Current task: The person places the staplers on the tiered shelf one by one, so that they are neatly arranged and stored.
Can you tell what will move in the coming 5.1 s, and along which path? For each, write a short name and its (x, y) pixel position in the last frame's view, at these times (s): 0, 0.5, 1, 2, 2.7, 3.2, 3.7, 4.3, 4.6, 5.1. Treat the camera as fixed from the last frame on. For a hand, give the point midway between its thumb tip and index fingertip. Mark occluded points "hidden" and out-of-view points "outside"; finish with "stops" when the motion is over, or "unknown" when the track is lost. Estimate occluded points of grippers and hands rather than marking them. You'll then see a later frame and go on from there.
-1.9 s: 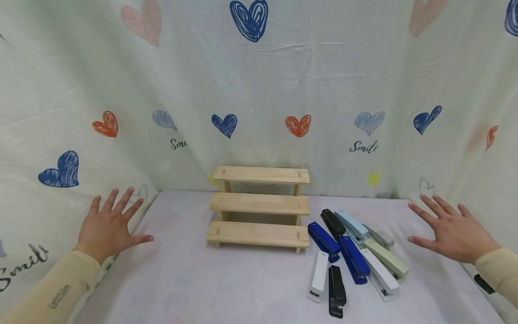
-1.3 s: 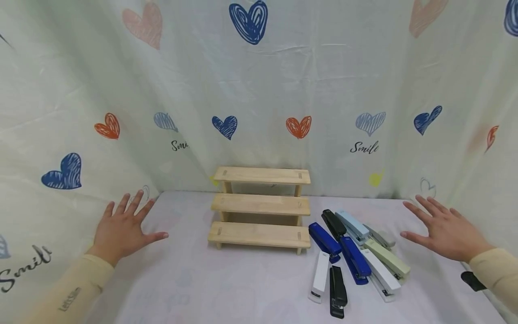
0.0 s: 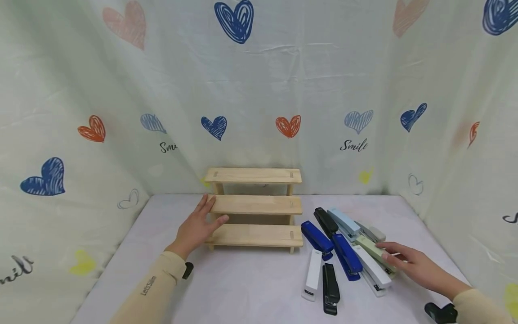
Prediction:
pale green stapler: (376, 254) (375, 254) (375, 254) (351, 214) (277, 176) (237, 171) (231, 172) stops
right hand: (380, 253) (377, 257) (379, 257) (355, 211) (276, 170) (233, 163) (225, 166) (222, 166) (222, 166) (254, 172)

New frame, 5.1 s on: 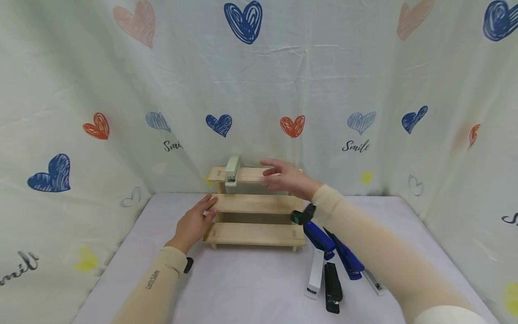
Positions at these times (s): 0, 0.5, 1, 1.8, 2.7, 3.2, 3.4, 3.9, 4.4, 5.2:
small grey stapler: (373, 236) (373, 236) (373, 236) (370, 234) (370, 237) (372, 239) (372, 239) (374, 230) (359, 206) (292, 178)
right hand: (259, 171) (361, 210) (373, 221) (371, 233) (372, 233) (373, 234) (375, 235) (378, 224) (365, 200) (293, 172)

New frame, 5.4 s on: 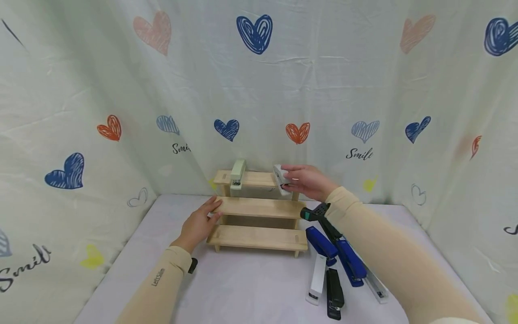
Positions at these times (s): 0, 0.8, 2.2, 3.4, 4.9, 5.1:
small grey stapler: (282, 179) (263, 177) stops
large white stapler: (376, 285) (376, 285) (376, 285) (376, 285) (377, 276) (380, 275)
right hand: (280, 172) (259, 169) (257, 168) (372, 253) (377, 270) (381, 268)

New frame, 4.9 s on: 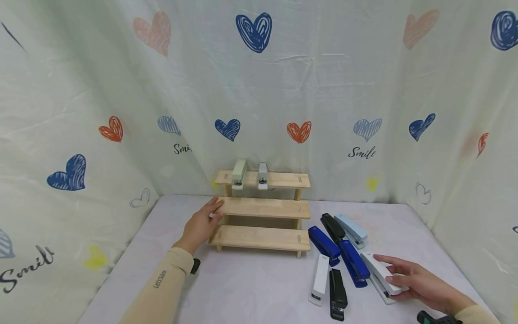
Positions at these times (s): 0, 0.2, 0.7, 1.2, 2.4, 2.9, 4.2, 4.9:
large white stapler: (380, 276) (384, 275) (393, 251) (339, 196) (290, 175) stops
right hand: (381, 270) (385, 269) (392, 242) (340, 190) (288, 169) (287, 168) (312, 176) (361, 244)

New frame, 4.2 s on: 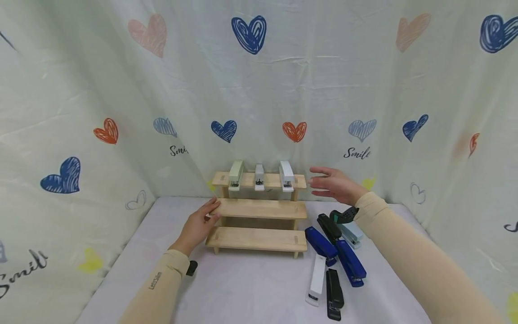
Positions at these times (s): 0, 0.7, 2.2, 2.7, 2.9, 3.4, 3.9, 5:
dark blue stapler: (351, 263) (351, 263) (350, 262) (353, 264) (356, 264) (335, 236) (307, 237) (240, 210)
right hand: (308, 177) (357, 244) (351, 260) (356, 263) (358, 261) (336, 232) (306, 231) (235, 205)

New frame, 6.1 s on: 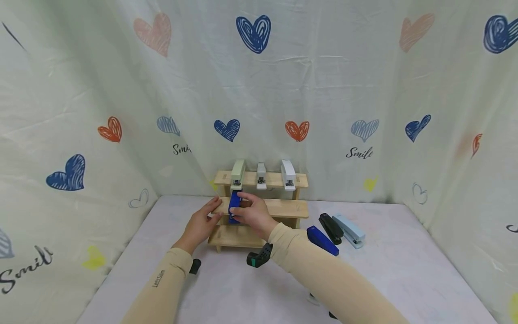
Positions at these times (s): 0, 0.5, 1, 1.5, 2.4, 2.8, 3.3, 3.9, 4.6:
light blue stapler: (349, 230) (349, 230) (349, 230) (349, 230) (349, 230) (349, 230) (348, 232) (351, 231) (361, 230)
right hand: (230, 202) (230, 203) (236, 205) (291, 206) (358, 220) (353, 227) (348, 230) (354, 229) (364, 227)

